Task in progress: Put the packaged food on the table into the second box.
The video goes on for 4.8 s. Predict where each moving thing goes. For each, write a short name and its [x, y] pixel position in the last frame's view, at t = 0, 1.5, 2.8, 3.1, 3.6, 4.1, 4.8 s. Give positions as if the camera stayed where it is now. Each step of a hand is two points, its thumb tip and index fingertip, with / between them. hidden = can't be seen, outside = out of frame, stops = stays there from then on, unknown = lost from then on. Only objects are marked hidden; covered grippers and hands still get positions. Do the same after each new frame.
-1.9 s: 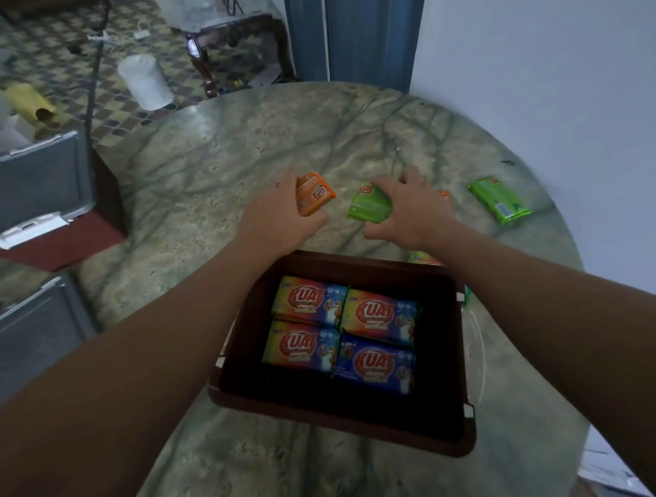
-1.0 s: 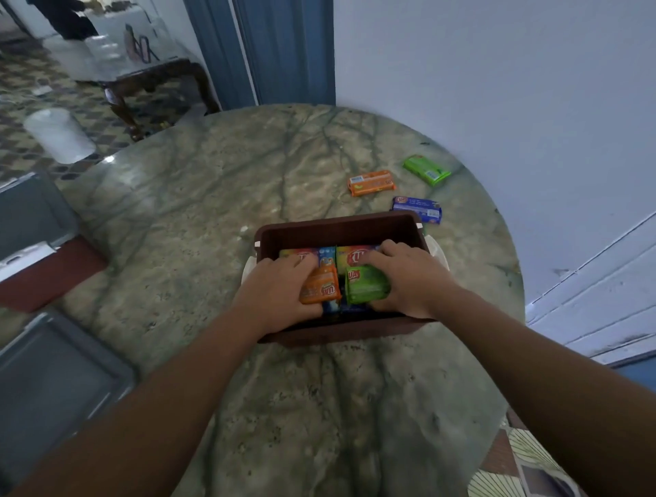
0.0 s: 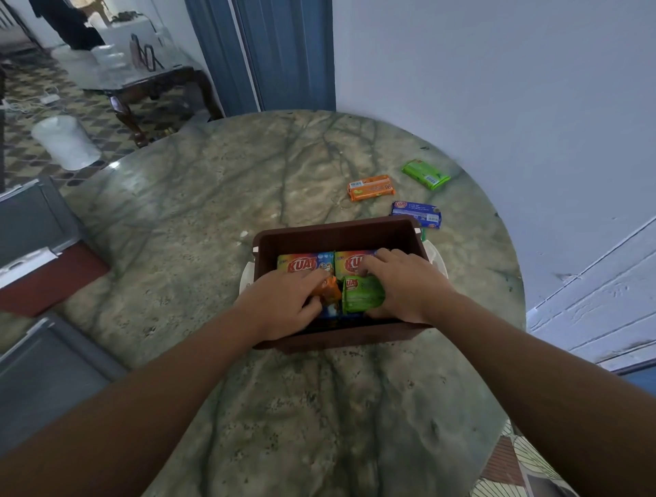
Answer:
orange snack packet: [324, 289] [317, 300] [311, 292] [318, 298] [316, 297] [309, 299] [347, 301]
green snack packet: [364, 293] [360, 296] [362, 296] [363, 296] [363, 297] [372, 297] [411, 304]
brown plastic box: [342, 285] [342, 285] [342, 285] [342, 285] [342, 285] [346, 286] [387, 290]
left hand: [320, 296]/[328, 275] [331, 310]/[325, 272] [304, 277]/[304, 267] [311, 315]/[310, 271] [325, 308]/[317, 267] [286, 249]/[271, 229] [319, 256]/[313, 229]
right hand: [362, 314]/[360, 271] [354, 303]/[348, 267] [360, 311]/[348, 271] [361, 310]/[348, 271] [351, 300]/[355, 272] [408, 244]/[414, 240] [454, 257]/[460, 251]

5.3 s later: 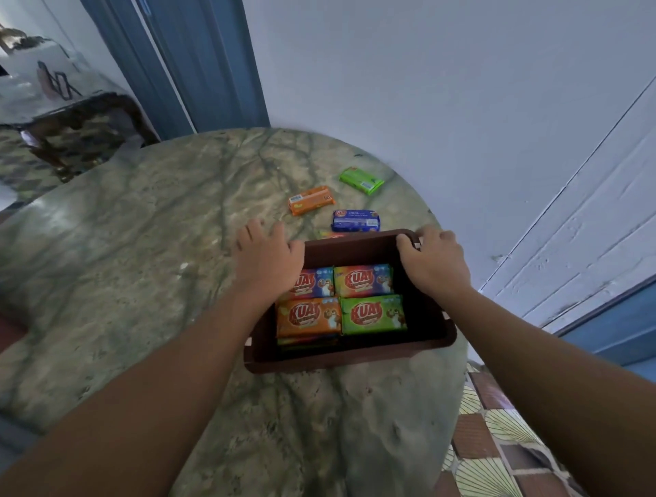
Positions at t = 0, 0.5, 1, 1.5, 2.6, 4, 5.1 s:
rainbow-colored snack packet: [333, 236] [333, 236] [341, 240] [326, 221] [315, 281] stops
blue snack packet: [356, 220] [356, 220] [351, 219] [350, 208] [362, 278] [364, 273] [358, 278]
left hand: [291, 240]/[278, 232] [338, 235]/[338, 222] [337, 255]/[329, 230] [335, 239]/[312, 213] [315, 298]/[309, 259] [313, 290]/[311, 266] [334, 306]/[301, 285]
right hand: [403, 237]/[416, 238] [373, 212]/[368, 211] [366, 231]/[349, 205] [346, 223]/[364, 197] [361, 296]/[364, 256] [352, 285]/[359, 251] [362, 336]/[347, 266]

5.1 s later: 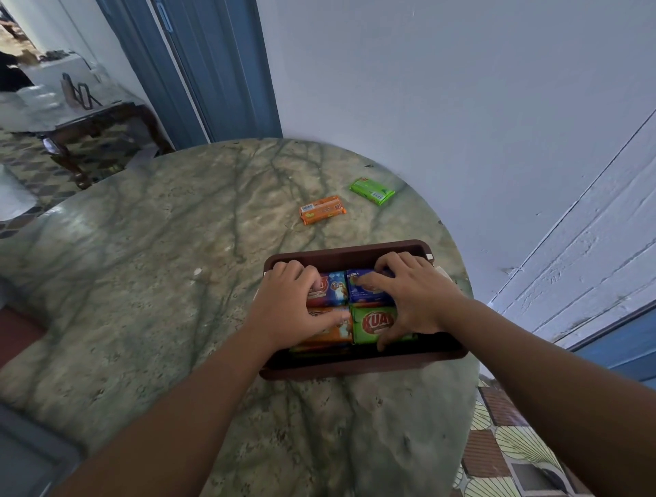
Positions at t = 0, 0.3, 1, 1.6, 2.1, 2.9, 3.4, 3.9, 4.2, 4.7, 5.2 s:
orange snack packet: [328, 329] [328, 329] [320, 291] [328, 289] stops
green snack packet: [379, 324] [379, 324] [379, 288] [371, 285] stops
rainbow-colored snack packet: [324, 289] [320, 288] [318, 258] [320, 245] stops
blue snack packet: [369, 287] [375, 285] [372, 252] [366, 242] stops
orange snack packet: [322, 209] [322, 209] [322, 209] [322, 209] [333, 207] [316, 170] [327, 240] [332, 264] [332, 264] [331, 273] [329, 276]
green snack packet: [372, 191] [372, 191] [372, 191] [372, 191] [367, 186] [345, 170] [366, 229] [374, 261] stops
brown plastic box: [358, 310] [358, 313] [355, 276] [354, 267] stops
left hand: [346, 314]/[313, 293] [306, 268]/[273, 254] [291, 237]/[275, 236] [323, 192]/[316, 201] [336, 214]/[326, 199] [329, 181]/[307, 165] [342, 261]/[321, 220] [342, 285]/[331, 248] [341, 280]/[334, 249] [336, 272]/[337, 269] [334, 284]/[332, 247]
right hand: [373, 345]/[359, 275] [389, 254]/[398, 234] [396, 223]/[396, 218] [382, 183]/[378, 197] [372, 201]/[365, 185] [340, 178]/[357, 165] [373, 257]/[369, 213] [380, 285]/[371, 238] [379, 287]/[369, 241] [375, 288]/[368, 243] [374, 282]/[369, 242]

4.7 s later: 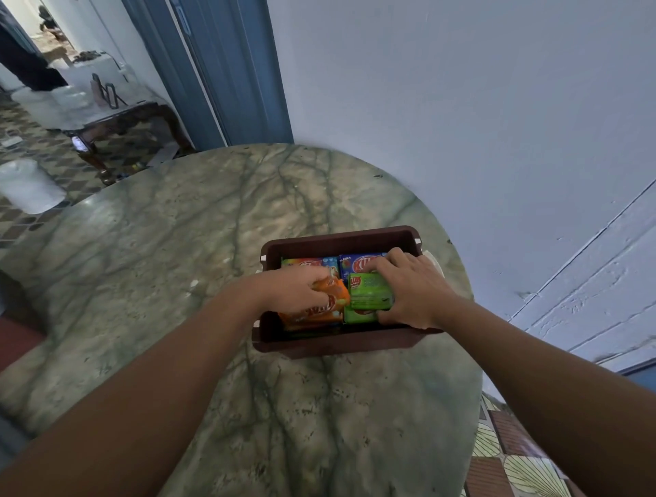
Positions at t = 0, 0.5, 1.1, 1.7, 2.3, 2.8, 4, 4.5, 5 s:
rainbow-colored snack packet: [311, 264] [311, 264] [311, 264] [311, 264] [311, 264] [311, 264] [311, 264] [310, 271] [294, 296]
blue snack packet: [362, 263] [362, 263] [362, 263] [362, 263] [362, 263] [362, 263] [362, 263] [369, 266] [358, 289]
orange snack packet: [323, 297] [323, 299] [320, 301] [320, 302] [316, 282] [316, 297] [316, 302] [311, 301] [298, 329]
green snack packet: [370, 291] [370, 289] [368, 277] [367, 298] [368, 299] [368, 298] [373, 299] [375, 298] [365, 323]
brown plastic box: [345, 293] [345, 293] [345, 293] [345, 293] [345, 293] [345, 293] [350, 294] [348, 291] [335, 318]
left hand: [327, 298]/[330, 294] [326, 309]/[327, 268] [326, 318]/[317, 284] [331, 315]/[316, 280] [326, 291]/[310, 279] [317, 307]/[299, 275] [306, 264]/[287, 246] [275, 259]/[267, 260] [255, 286]/[254, 290]
right hand: [369, 316]/[366, 266] [368, 311]/[366, 265] [379, 269]/[377, 270] [360, 312]/[359, 270] [371, 322]/[360, 277] [369, 321]/[360, 278] [396, 256]/[415, 239] [411, 264]/[412, 256] [401, 287]/[401, 276]

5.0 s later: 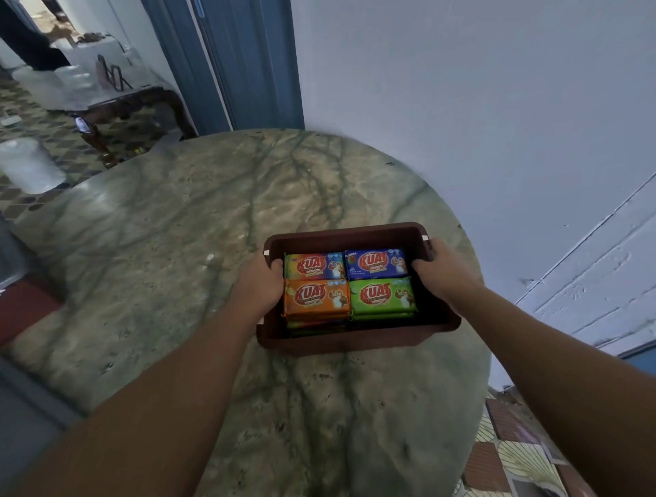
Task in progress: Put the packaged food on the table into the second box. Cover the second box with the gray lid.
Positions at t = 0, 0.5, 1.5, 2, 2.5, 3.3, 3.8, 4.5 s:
rainbow-colored snack packet: [315, 266] [234, 356] [119, 487] [100, 496] [100, 496] [100, 496] [100, 496] hidden
blue snack packet: [375, 263] [292, 368] [196, 493] [210, 465] [210, 465] [210, 465] [210, 465] hidden
orange snack packet: [317, 298] [247, 388] outside outside outside outside outside hidden
green snack packet: [381, 295] [325, 385] outside outside outside outside outside hidden
brown plastic box: [354, 289] [292, 377] outside stops
gray plastic lid: [29, 412] [29, 412] [29, 412] [29, 412] [69, 422] [83, 428] [78, 420] [225, 461]
left hand: [276, 257]/[273, 261] [198, 336]/[200, 338] [56, 478]/[59, 479] outside outside outside outside outside
right hand: [418, 261]/[417, 252] [366, 342]/[369, 327] [269, 452]/[299, 419] outside [5, 472]/[69, 442] [12, 442]/[77, 429] outside/[1, 407] [187, 462]/[266, 422]

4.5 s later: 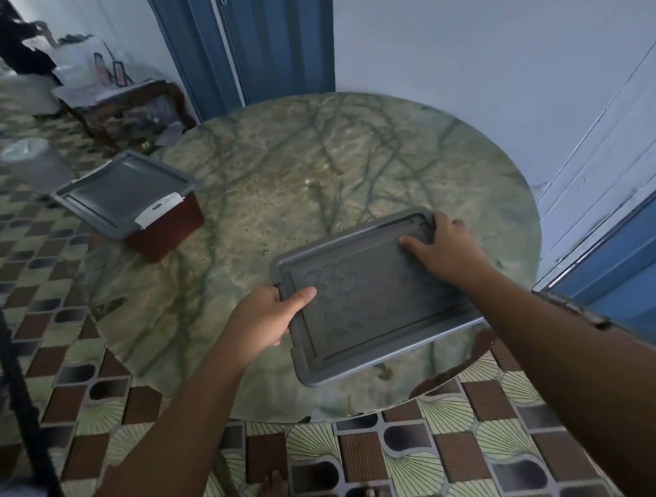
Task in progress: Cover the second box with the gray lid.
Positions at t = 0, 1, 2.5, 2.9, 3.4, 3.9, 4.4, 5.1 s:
gray plastic lid: [375, 293] [387, 289] [320, 281] [285, 273] stops
left hand: [312, 289]/[291, 318] [336, 279]/[300, 292] [278, 274]/[266, 274] [239, 262]/[225, 258] [233, 260]/[201, 244] [231, 257]/[196, 238] [233, 258]/[200, 241] [241, 254]/[227, 232]
right hand: [401, 237]/[433, 223] [415, 237]/[445, 228] [362, 242]/[412, 246] [324, 237]/[387, 241] [323, 241]/[369, 251] [353, 249]/[355, 251] [351, 248]/[361, 267] [353, 245]/[361, 260]

